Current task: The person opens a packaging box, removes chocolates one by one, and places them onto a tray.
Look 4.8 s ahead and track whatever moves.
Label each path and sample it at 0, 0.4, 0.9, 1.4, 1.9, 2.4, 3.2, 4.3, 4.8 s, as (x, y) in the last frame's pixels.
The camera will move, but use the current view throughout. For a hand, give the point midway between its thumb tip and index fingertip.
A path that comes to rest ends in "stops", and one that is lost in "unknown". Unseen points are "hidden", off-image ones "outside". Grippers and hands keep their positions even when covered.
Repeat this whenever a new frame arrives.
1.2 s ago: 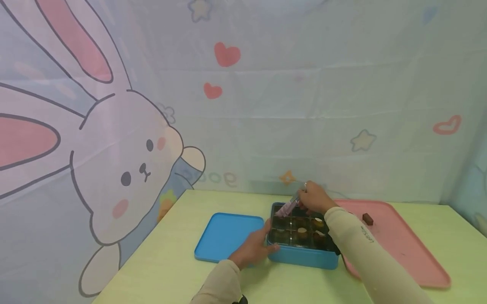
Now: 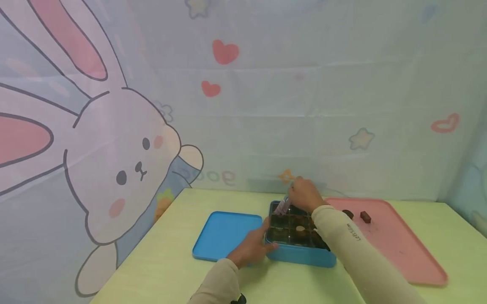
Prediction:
metal tongs with pink tips: (286, 202) (286, 200) (288, 203) (291, 202) (298, 195) (313, 190) (419, 208) (423, 222) (425, 224)
dark angular chocolate: hidden hidden hidden hidden hidden hidden (380, 213) (400, 228) (402, 228)
right hand: (289, 189) (285, 187) (288, 191) (292, 191) (304, 184) (323, 180) (427, 203) (428, 219) (429, 219)

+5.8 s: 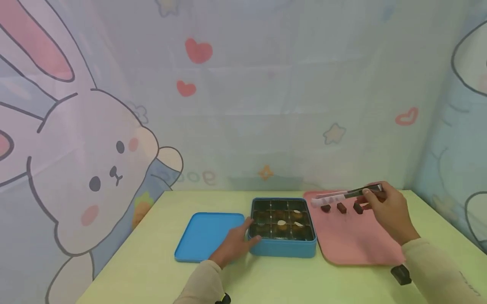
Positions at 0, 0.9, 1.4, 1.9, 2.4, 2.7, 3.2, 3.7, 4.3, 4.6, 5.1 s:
metal tongs with pink tips: (345, 195) (312, 208) (308, 218) (297, 223) (296, 223) (297, 223) (301, 216) (317, 207) (339, 200) (351, 203) (354, 215)
white oval chocolate: (281, 238) (281, 238) (281, 238) (281, 238) (278, 238) (278, 235) (278, 226) (290, 214) (309, 205) (321, 207) (329, 220)
right hand: (355, 188) (320, 199) (314, 208) (300, 209) (297, 210) (302, 209) (307, 203) (325, 196) (348, 190) (359, 194) (360, 205)

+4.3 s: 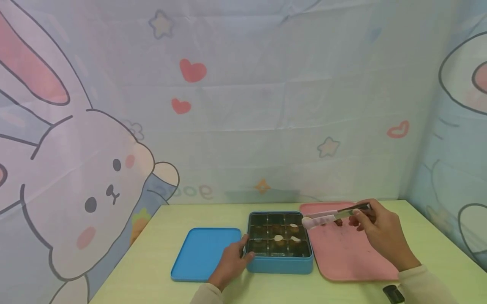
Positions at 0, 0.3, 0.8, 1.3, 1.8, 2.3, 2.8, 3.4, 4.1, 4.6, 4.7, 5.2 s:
metal tongs with pink tips: (336, 215) (347, 218) (350, 229) (350, 230) (351, 225) (327, 209) (299, 215) (296, 223) (289, 226) stops
white oval chocolate: (306, 221) (318, 223) (326, 236) (326, 236) (327, 234) (327, 234) (327, 234) hidden hidden hidden hidden hidden
right hand: (344, 205) (354, 209) (355, 219) (355, 221) (355, 216) (335, 201) (306, 207) (302, 212) (291, 214) stops

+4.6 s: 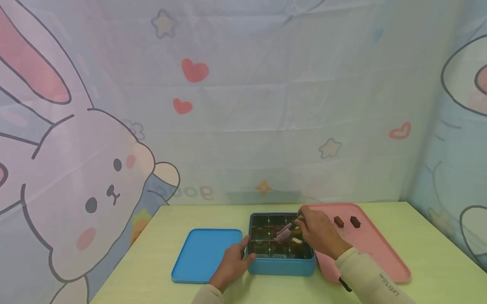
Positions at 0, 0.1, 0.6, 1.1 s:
metal tongs with pink tips: (290, 228) (290, 228) (290, 227) (293, 218)
white oval chocolate: (279, 238) (279, 238) (278, 237) (277, 228)

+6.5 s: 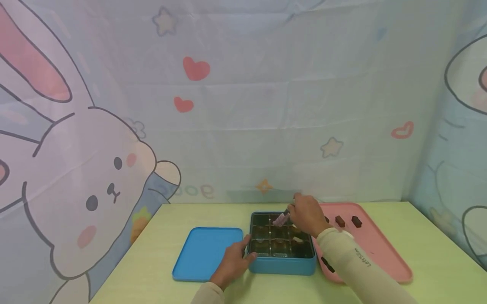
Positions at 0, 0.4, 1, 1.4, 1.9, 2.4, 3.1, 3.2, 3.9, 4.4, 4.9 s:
metal tongs with pink tips: (286, 214) (286, 214) (285, 213) (302, 200) (360, 204) (380, 224) (349, 208) (337, 214) (312, 240) stops
brown rectangular chocolate: hidden hidden hidden hidden (342, 215) (365, 234) stops

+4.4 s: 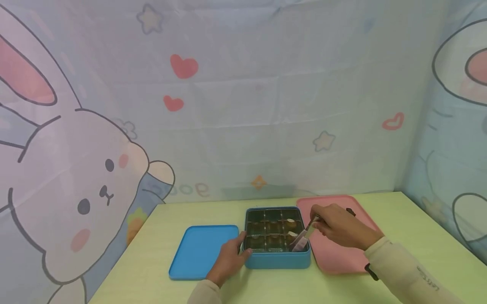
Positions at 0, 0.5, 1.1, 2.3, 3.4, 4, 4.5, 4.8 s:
metal tongs with pink tips: (305, 234) (306, 231) (336, 214) (351, 222) (302, 220) (306, 211) (346, 213) (365, 227)
dark square chocolate: hidden (291, 243) (313, 225) (331, 247) stops
small white chocolate: (292, 234) (292, 234) (292, 234) (292, 234) (291, 233) (290, 224) (325, 226) (344, 238)
right hand: (306, 220) (311, 213) (342, 202) (351, 208) (302, 207) (310, 199) (350, 200) (367, 213)

